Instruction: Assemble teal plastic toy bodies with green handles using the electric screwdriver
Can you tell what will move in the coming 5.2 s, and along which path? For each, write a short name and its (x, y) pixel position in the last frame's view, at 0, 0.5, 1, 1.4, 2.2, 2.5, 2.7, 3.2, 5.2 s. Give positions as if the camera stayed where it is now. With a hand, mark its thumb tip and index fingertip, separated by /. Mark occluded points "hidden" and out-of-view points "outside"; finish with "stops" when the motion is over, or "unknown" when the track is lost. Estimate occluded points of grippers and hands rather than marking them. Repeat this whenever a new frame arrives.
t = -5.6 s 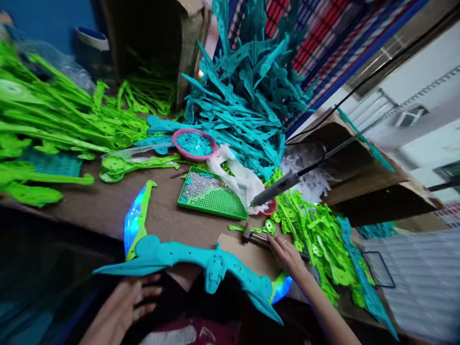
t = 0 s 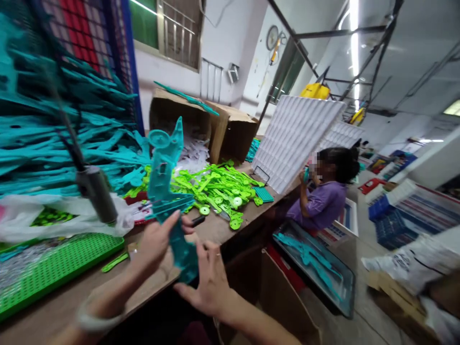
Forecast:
teal toy body half with wires: (169, 206) (95, 275) outside hidden outside outside outside outside hidden
right hand: (185, 277)/(203, 238) (196, 259)/(193, 245) outside outside/(29, 326) outside (42, 243)/(45, 246) (73, 212)/(76, 215) (37, 238)/(38, 240) (44, 240)/(12, 242)

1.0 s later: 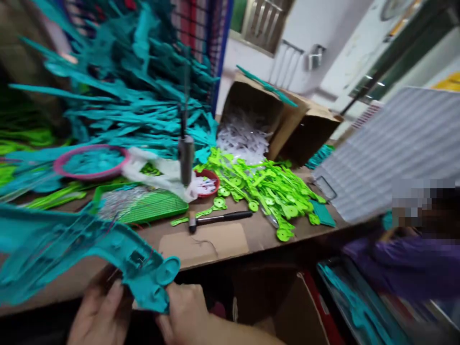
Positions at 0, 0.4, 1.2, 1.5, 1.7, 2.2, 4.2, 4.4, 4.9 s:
teal toy body half with wires: (61, 238) outside (28, 229) (37, 229) (43, 232) (48, 228) hidden hidden hidden
left hand: (109, 276)/(111, 258) (49, 280)/(56, 275) (75, 259)/(83, 246) (82, 259)/(93, 252) (88, 260)/(100, 253) (89, 258)/(101, 252) unknown
right hand: (155, 317)/(159, 296) (114, 256)/(127, 257) (64, 256)/(64, 253) (141, 195)/(142, 197) (160, 177)/(160, 180) (140, 191)/(140, 192) (142, 192)/(128, 187) (135, 208)/(136, 206) (135, 201)/(128, 202)

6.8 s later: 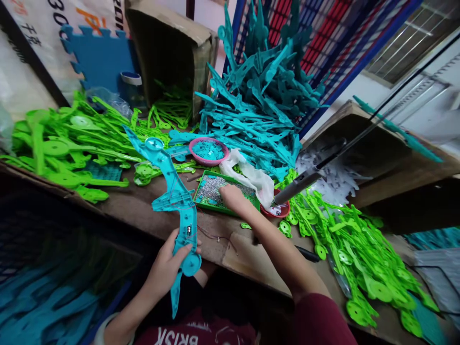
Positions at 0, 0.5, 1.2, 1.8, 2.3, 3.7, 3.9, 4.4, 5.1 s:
teal toy body half with wires: (177, 196) (180, 205) (192, 210) (208, 221) (215, 242) (219, 280) (217, 279) (218, 282) (220, 274)
left hand: (193, 239)/(193, 234) (196, 249)/(196, 245) (207, 256)/(207, 251) (219, 270)/(216, 251) (242, 307)/(240, 271) (223, 281)/(224, 290) (223, 283)/(222, 291) (223, 283)/(224, 292) (226, 278)/(226, 285)
right hand: (218, 199)/(221, 194) (239, 231)/(237, 230) (255, 284)/(245, 275) (225, 266)/(217, 258) (236, 267)/(240, 238) (235, 247)/(234, 253) (236, 248)/(235, 256) (237, 251)/(235, 250) (255, 252)/(252, 247)

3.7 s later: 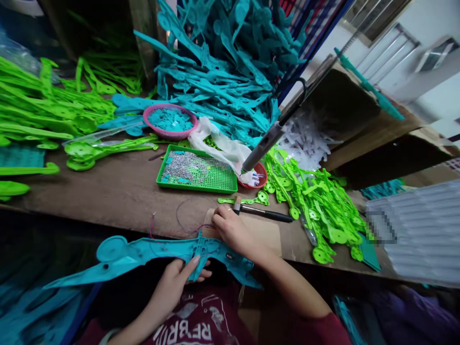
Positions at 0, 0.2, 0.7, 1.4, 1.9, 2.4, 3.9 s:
teal toy body half with wires: (199, 251) (197, 251) (197, 253) (196, 245) (195, 247) (195, 239) (217, 219)
left hand: (201, 252)/(206, 258) (201, 254)/(204, 260) (202, 254)/(205, 260) (203, 249)/(207, 254) (199, 250)/(203, 255) (196, 241)/(203, 249) (200, 199)/(202, 196)
right hand: (213, 219)/(212, 225) (215, 220)/(215, 227) (216, 222)/(214, 222) (233, 221)/(230, 217) (219, 217)/(219, 222) (225, 215)/(224, 216) (235, 202)/(233, 187)

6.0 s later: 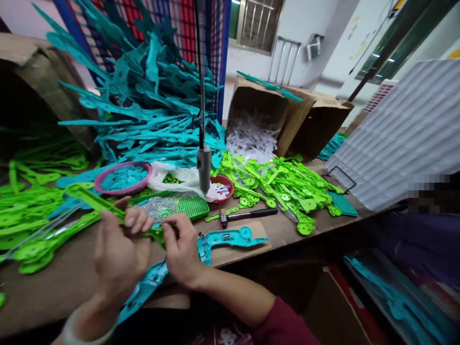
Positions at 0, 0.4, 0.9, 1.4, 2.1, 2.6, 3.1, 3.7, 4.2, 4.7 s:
green plastic handle with round end: (119, 213) (133, 229) (159, 236) (158, 236) (145, 241) (118, 230) (89, 218) (148, 242) (155, 249) (162, 255)
left hand: (122, 211)/(135, 205) (143, 228)/(147, 222) (164, 255)/(167, 236) (154, 258)/(165, 241) (143, 251)/(150, 247) (112, 244)/(121, 236) (88, 242)/(89, 227) (145, 249)/(153, 232) unknown
right hand: (166, 225)/(162, 228) (168, 221)/(172, 225) (153, 248)/(165, 250) (157, 249)/(165, 255) (161, 261)/(165, 249) (161, 237)/(153, 232) (137, 243)/(138, 221) (160, 215)/(159, 229) unknown

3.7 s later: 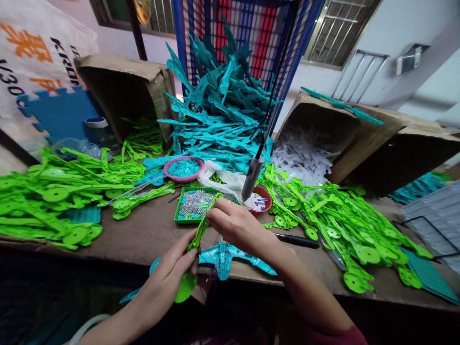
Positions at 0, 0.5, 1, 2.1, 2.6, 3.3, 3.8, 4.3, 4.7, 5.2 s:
teal toy body half with wires: (222, 256) (222, 256) (222, 256) (222, 256) (222, 256) (221, 242) (218, 237) (232, 230) stops
green plastic handle with round end: (199, 235) (201, 243) (203, 251) (198, 257) (170, 249) (130, 237) (149, 244) (170, 247) (171, 244) (179, 237)
small hammer with black handle: (289, 239) (289, 239) (289, 239) (289, 239) (289, 239) (289, 239) (289, 239) (279, 236) (294, 237) (266, 215)

